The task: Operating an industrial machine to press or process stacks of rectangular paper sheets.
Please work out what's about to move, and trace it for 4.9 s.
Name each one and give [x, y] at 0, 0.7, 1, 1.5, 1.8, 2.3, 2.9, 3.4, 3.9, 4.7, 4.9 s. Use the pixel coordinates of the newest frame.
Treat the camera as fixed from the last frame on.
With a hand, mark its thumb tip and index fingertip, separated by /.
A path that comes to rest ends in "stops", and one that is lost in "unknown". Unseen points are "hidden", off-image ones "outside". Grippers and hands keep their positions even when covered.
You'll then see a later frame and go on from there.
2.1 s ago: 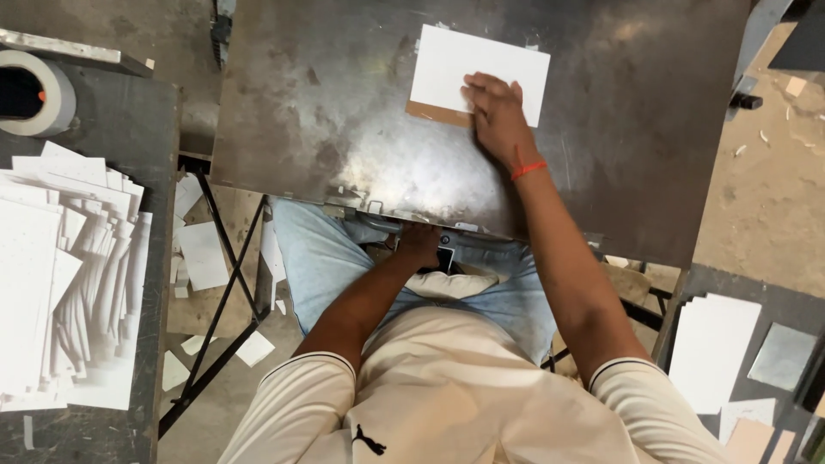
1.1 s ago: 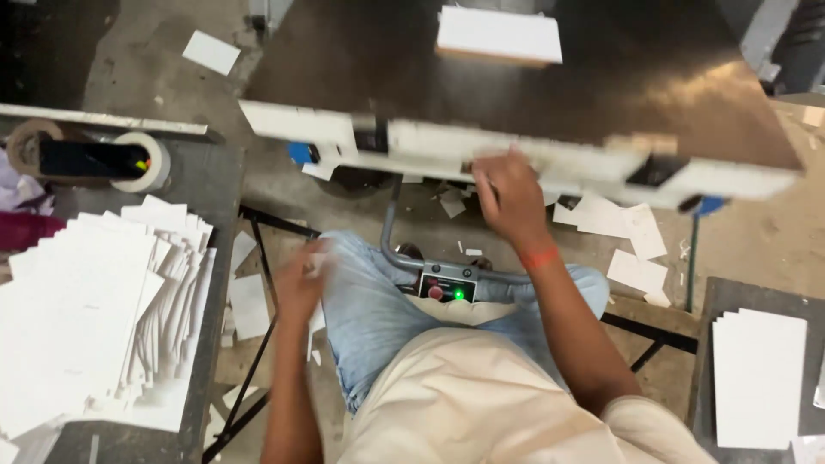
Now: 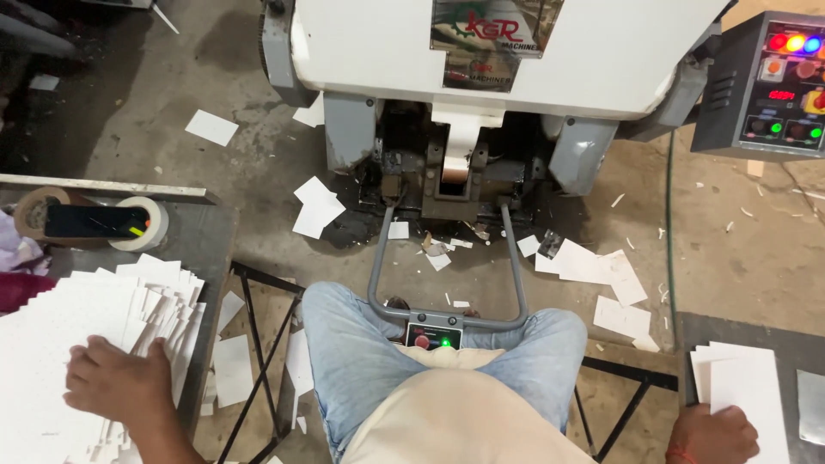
white paper sheet: [468, 96] [468, 96] [462, 167] [395, 177] [135, 306] [108, 341] [115, 340] [98, 348] stops
white paper sheet: [748, 406] [753, 402] [755, 400] [659, 240] [497, 194] [461, 175] [457, 165] [469, 134] stops
left hand: [156, 348]/[101, 353] [441, 215]/[441, 208] [414, 165]/[408, 168] [346, 205]/[340, 204] [116, 362]/[90, 366] [153, 371]/[126, 373] [163, 364]/[135, 369] [173, 365]/[135, 371] [149, 380]/[130, 387] [292, 303]/[288, 295] [398, 305]/[397, 301]
right hand: [704, 416]/[717, 426] [713, 401]/[733, 400] [716, 399]/[740, 395] [661, 288]/[660, 273] [502, 219]/[486, 200] [457, 198]/[451, 189] [458, 190]/[460, 174] [525, 222]/[527, 210] [700, 355]/[754, 374] [703, 412]/[722, 416] [696, 376]/[729, 389]

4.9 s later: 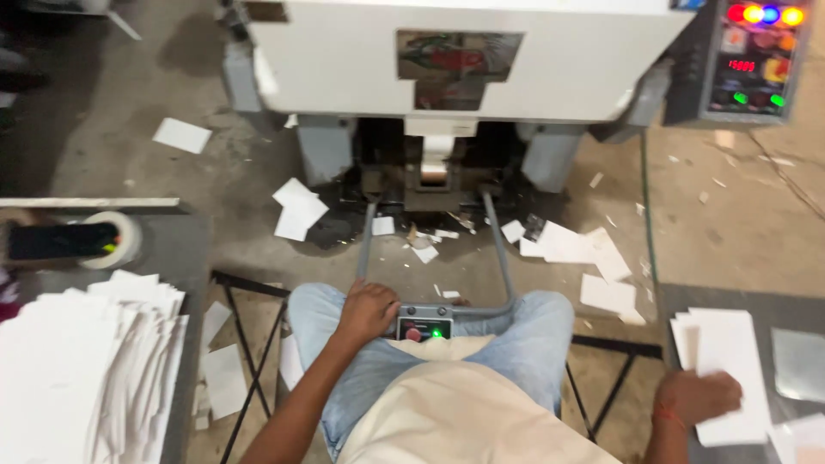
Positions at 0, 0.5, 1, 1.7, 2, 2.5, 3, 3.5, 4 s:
white paper sheet: [467, 130] [467, 130] [451, 164] [99, 337] [83, 345] stops
white paper sheet: [732, 376] [754, 400] [736, 302] [454, 165] [451, 164] [448, 157] [451, 153] hidden hidden
white paper sheet: hidden hidden [716, 360] [716, 360] [716, 360] [716, 360] [716, 360] [716, 360] [735, 385]
left hand: [396, 303]/[394, 299] [424, 120]/[426, 123] [411, 162]/[404, 169] [96, 415]/[39, 427] [115, 393]/[84, 391] [137, 375]/[120, 373] [154, 361]/[123, 367] [149, 374]/[115, 390] [151, 385]/[109, 395]
right hand: [694, 372]/[727, 384] [722, 404]/[752, 400] [748, 340]/[743, 320] [472, 199]/[455, 183] [467, 195]/[452, 182] [454, 185]/[454, 178] [435, 179]/[448, 167] [724, 293]/[749, 308] [689, 375]/[718, 391]

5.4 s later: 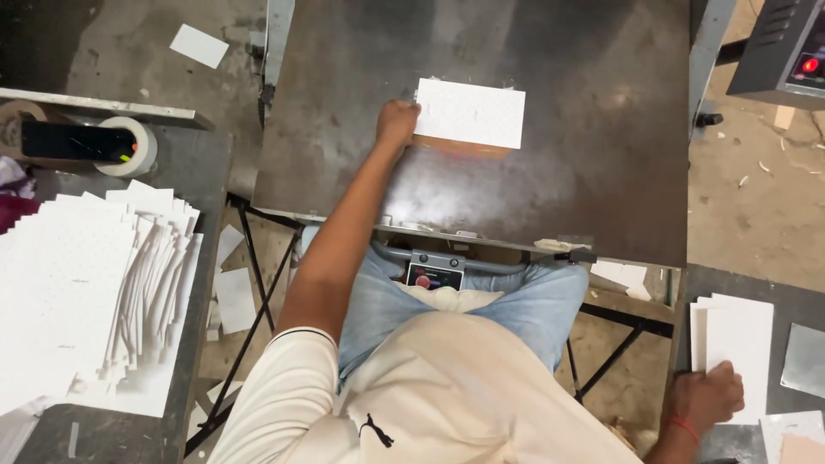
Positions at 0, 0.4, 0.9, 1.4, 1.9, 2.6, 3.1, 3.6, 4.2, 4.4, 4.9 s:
white paper sheet: [469, 113] [438, 122] [69, 281] [70, 293] stops
white paper sheet: [739, 358] [683, 261] [460, 117] [458, 115] [455, 111] [458, 19] [458, 19] [458, 19] [458, 19] [458, 19] [459, 113]
white paper sheet: hidden [726, 344] [726, 344] [726, 344] [726, 344] [726, 344] [726, 344] [741, 372] [726, 360] [727, 362] [705, 206]
left hand: [415, 108]/[414, 115] [389, 133]/[386, 138] [68, 352]/[8, 358] [115, 338]/[108, 333] [115, 342]/[106, 337] [136, 340]/[108, 341] [400, 249]/[397, 247] [383, 253]/[383, 249] [415, 128]/[413, 126] [405, 71]/[403, 74] [418, 104]/[407, 108]
right hand: [707, 381]/[717, 378] [658, 254]/[667, 250] [474, 151]/[461, 138] [466, 140]/[459, 134] [448, 139]/[457, 133] [687, 217]/[701, 215] [679, 317]/[725, 331] [710, 371]/[709, 385] [682, 359]/[707, 365] [689, 365]/[704, 369] [689, 242]/[686, 239]

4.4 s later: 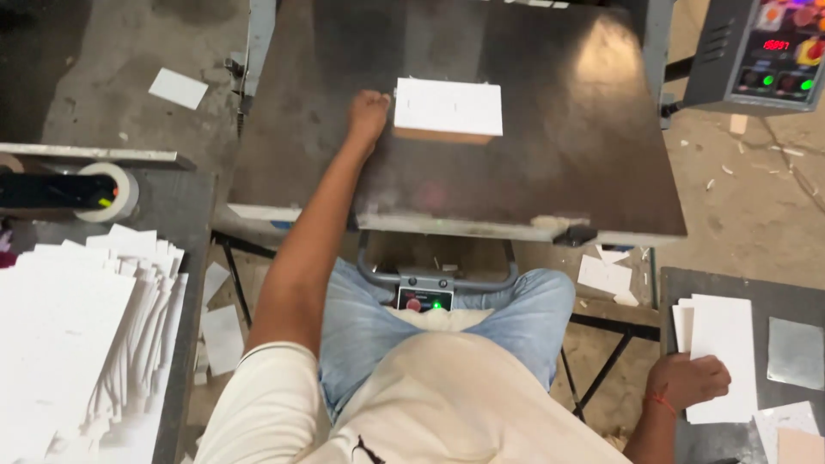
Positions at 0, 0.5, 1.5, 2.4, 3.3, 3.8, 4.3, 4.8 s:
white paper sheet: [449, 107] [443, 132] [86, 317] [41, 336] stops
white paper sheet: [722, 357] [683, 210] [441, 133] [444, 134] hidden hidden hidden [446, 126]
white paper sheet: hidden [719, 346] [719, 346] [719, 346] [719, 346] [718, 364] [712, 346] [724, 342]
left hand: [388, 96]/[387, 98] [403, 125]/[393, 130] [164, 334]/[112, 321] [130, 330]/[73, 332] [125, 356]/[96, 357] [149, 313]/[104, 322] [419, 238]/[412, 230] [392, 107]/[392, 119]
right hand: [688, 362]/[703, 365] [674, 241]/[671, 239] [445, 161]/[438, 154] [437, 155]/[450, 137] [673, 338]/[703, 354] [689, 372]/[705, 375] [679, 357]/[695, 359] [703, 370]/[709, 371]

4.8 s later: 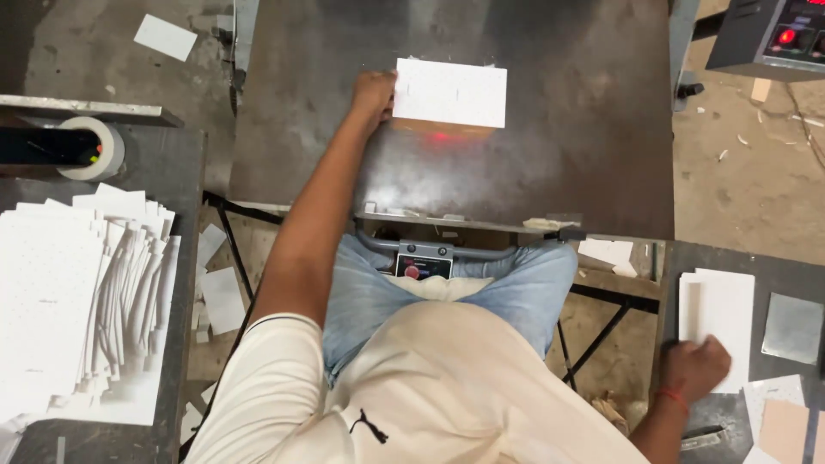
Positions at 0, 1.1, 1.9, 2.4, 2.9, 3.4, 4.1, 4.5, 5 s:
white paper sheet: [450, 93] [50, 272] [56, 272] [21, 297] stops
white paper sheet: [722, 329] [450, 96] [446, 91] [452, 86] hidden hidden hidden [451, 45] [433, 94]
white paper sheet: hidden [714, 317] [714, 317] [714, 317] [714, 317] [714, 317] [720, 339] [710, 340] [685, 260]
left hand: [394, 70]/[393, 83] [64, 360]/outside [90, 311]/[90, 316] [106, 300]/[95, 304] [122, 301]/[86, 315] [284, 220]/[279, 210] [389, 232]/[394, 229] [361, 13]/[373, 29] [389, 107]/[385, 112]
right hand: [694, 352]/[700, 354] [456, 130]/[443, 116] [442, 122]/[450, 109] [445, 105]/[454, 103] [698, 269]/[731, 295] [682, 327]/[708, 339] [673, 351]/[692, 351] [673, 345]/[698, 347] [682, 284]/[684, 268]

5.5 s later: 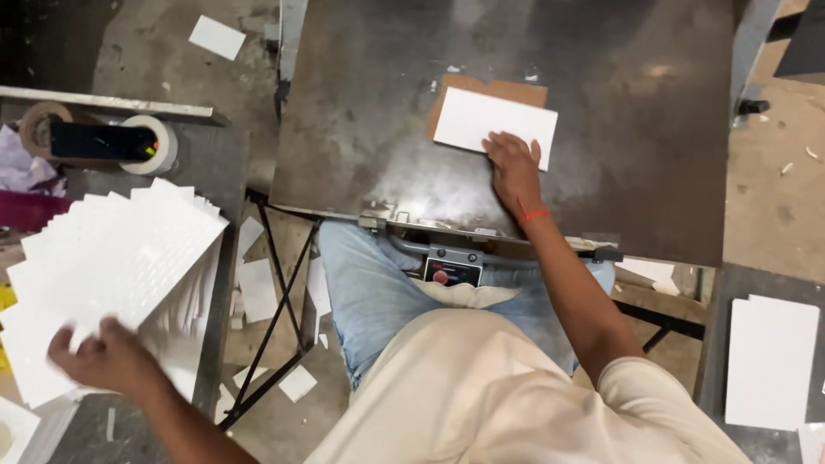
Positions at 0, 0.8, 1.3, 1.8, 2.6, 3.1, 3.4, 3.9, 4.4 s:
white paper sheet: [139, 264] [91, 292] [76, 308] stops
white paper sheet: [495, 128] [472, 101] [459, 110] [541, 10] [541, 10] [541, 10] [541, 10] [489, 105] [481, 102]
white paper sheet: [773, 363] [773, 363] [773, 363] [773, 363] [773, 363] [809, 371] [793, 385] [784, 358] [660, 140]
left hand: [120, 322]/[80, 322] [153, 285]/[127, 278] [154, 286]/[122, 283] [144, 286]/[114, 283] [267, 230]/[262, 226] [401, 245]/[403, 237] [416, 196]/[419, 194] [424, 78]/[420, 82] [426, 98]/[416, 98]
right hand: [505, 163]/[485, 145] [485, 130]/[476, 125] [461, 138]/[485, 119] [562, 109]/[571, 91] [711, 343]/[742, 365] [734, 378]/[734, 381] [730, 383]/[737, 390] [745, 371]/[749, 372] [655, 195]/[656, 173]

